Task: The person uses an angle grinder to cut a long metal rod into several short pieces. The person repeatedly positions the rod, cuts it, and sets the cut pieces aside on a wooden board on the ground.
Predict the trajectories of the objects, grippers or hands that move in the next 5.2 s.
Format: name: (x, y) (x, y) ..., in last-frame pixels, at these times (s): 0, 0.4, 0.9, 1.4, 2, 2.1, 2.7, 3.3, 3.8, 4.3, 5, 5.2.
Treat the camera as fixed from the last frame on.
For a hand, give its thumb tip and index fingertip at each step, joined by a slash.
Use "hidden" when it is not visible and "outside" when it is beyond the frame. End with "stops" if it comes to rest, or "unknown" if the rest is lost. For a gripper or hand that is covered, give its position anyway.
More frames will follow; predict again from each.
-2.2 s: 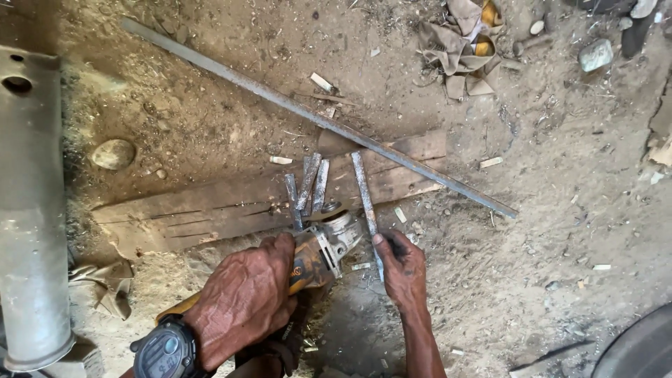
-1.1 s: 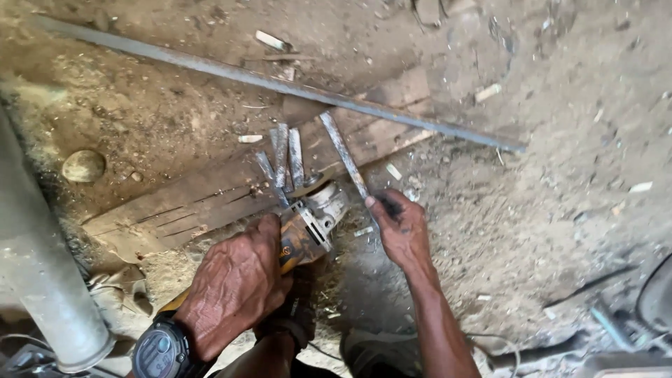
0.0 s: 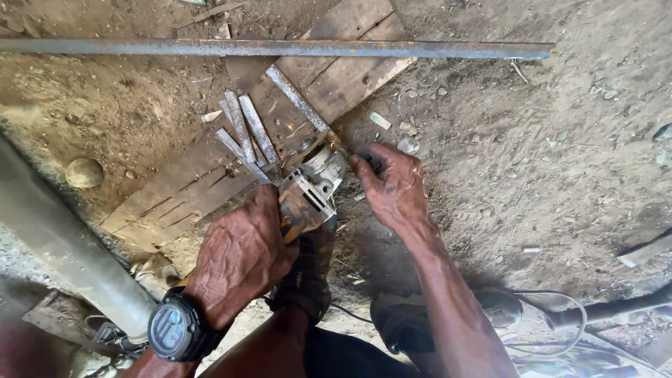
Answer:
yellow angle grinder: (302, 202) (302, 201) (304, 199) (309, 194) (314, 192) (314, 192) (315, 189) (311, 193) (294, 195) (300, 193) (304, 192) (307, 187)
left hand: (297, 253)/(271, 211) (296, 251)/(270, 210) (294, 255)/(272, 210) (309, 243)/(277, 205) (305, 239)/(283, 218) (306, 235)/(285, 221) (306, 246)/(293, 203) (306, 247)/(283, 207) (289, 236)/(264, 208) (290, 234)/(267, 210) (293, 234)/(273, 206) (294, 231)/(274, 195)
right hand: (362, 162)/(356, 161) (361, 161)/(355, 160) (360, 159)/(352, 156) (364, 165)/(353, 156) (364, 163)/(353, 155) (363, 164)/(353, 155) (369, 170)/(358, 162) (367, 164)/(358, 156) (345, 153)/(343, 154) (350, 152)/(344, 151) (353, 156)/(344, 155) (352, 155)/(348, 167)

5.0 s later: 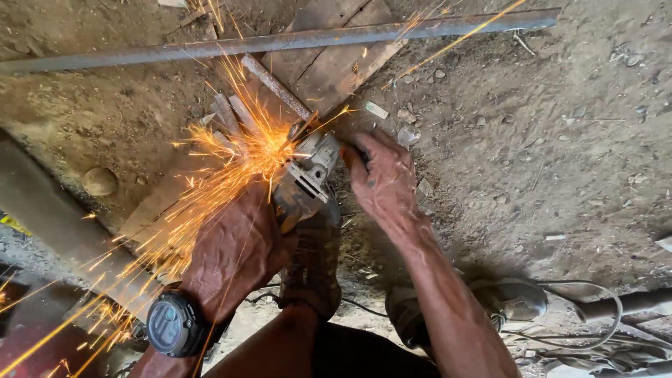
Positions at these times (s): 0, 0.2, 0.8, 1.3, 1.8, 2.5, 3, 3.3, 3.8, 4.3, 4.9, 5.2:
yellow angle grinder: (300, 188) (303, 183) (305, 179) (305, 181) (303, 181) (305, 179) (306, 177) (306, 177) (299, 182) (304, 176) (277, 205) (290, 192)
left hand: (292, 231)/(270, 204) (292, 227)/(270, 192) (296, 234)/(275, 191) (291, 217)/(280, 182) (297, 248)/(275, 195) (297, 230)/(274, 196) (285, 225)/(273, 178) (294, 222)/(282, 166) (300, 225)/(269, 204) (301, 235)/(275, 198) (285, 269)/(251, 226) (287, 260)/(261, 215)
right hand: (349, 148)/(340, 148) (348, 147)/(345, 160) (354, 148)/(344, 149) (350, 148)/(341, 149) (348, 157)/(339, 155) (353, 153)/(342, 155) (352, 147)/(346, 144) (354, 149)/(343, 152) (348, 153)/(345, 145) (351, 156)/(342, 156) (340, 160)/(337, 162) (345, 152)/(339, 152)

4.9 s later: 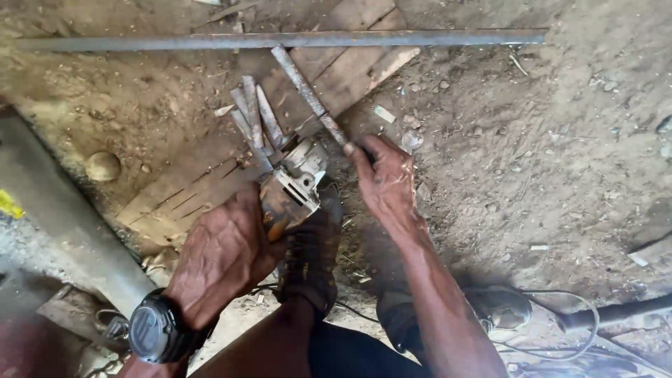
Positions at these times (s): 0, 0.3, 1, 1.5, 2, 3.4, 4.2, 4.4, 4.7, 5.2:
yellow angle grinder: (288, 196) (301, 185) (309, 174) (307, 174) (268, 200) (261, 207) (272, 220) (274, 221) (276, 220) (280, 212)
rusty metal rod: (318, 107) (316, 105) (316, 104) (314, 105) (343, 90) (309, 111) (317, 107) stops
left hand: (292, 258)/(261, 214) (294, 251)/(271, 205) (303, 225)/(282, 192) (304, 223)/(274, 187) (269, 252)/(238, 213) (248, 259)/(228, 222) (263, 265)/(244, 227) (264, 266)/(247, 232) (271, 261)/(248, 223) (271, 256)/(252, 216)
right hand: (350, 158)/(346, 160) (355, 151)/(348, 151) (364, 155)/(356, 154) (358, 156)/(351, 157) (351, 110)/(351, 104) (337, 146)/(342, 145) (338, 151)/(342, 152) (336, 151)/(339, 150) stops

